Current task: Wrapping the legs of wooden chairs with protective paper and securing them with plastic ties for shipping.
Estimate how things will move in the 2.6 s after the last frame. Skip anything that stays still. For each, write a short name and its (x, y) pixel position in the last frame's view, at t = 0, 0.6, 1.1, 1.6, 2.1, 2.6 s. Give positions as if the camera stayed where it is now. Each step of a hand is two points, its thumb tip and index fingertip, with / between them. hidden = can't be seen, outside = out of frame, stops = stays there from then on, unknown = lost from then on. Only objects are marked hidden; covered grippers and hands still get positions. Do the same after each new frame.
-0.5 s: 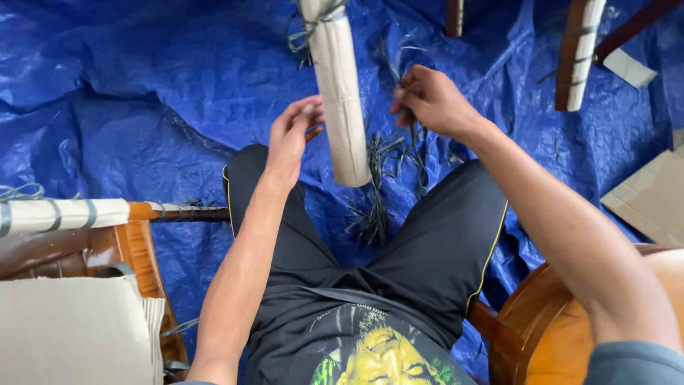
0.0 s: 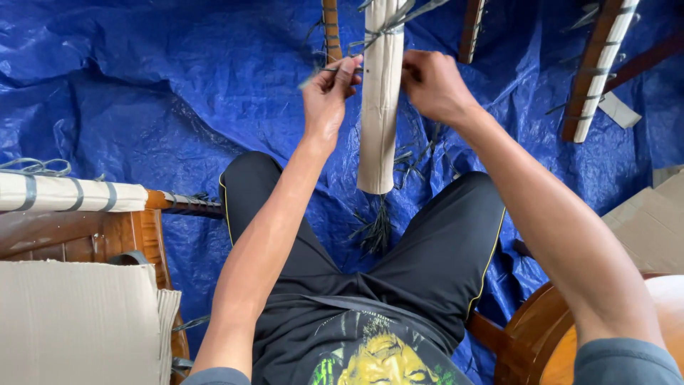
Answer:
gray plastic tie strip: (357, 71) (362, 75) (367, 83) (398, 64) (382, 72) (384, 72)
left hand: (349, 64)/(359, 59) (326, 82)/(330, 76) (362, 113)/(361, 99) (397, 47)/(401, 24) (374, 60)/(364, 75) (367, 66)/(375, 75)
right hand: (400, 75)/(394, 71) (417, 94)/(406, 81) (387, 72)/(378, 64) (382, 78)/(381, 76) (400, 84)/(383, 68) (387, 81)/(388, 71)

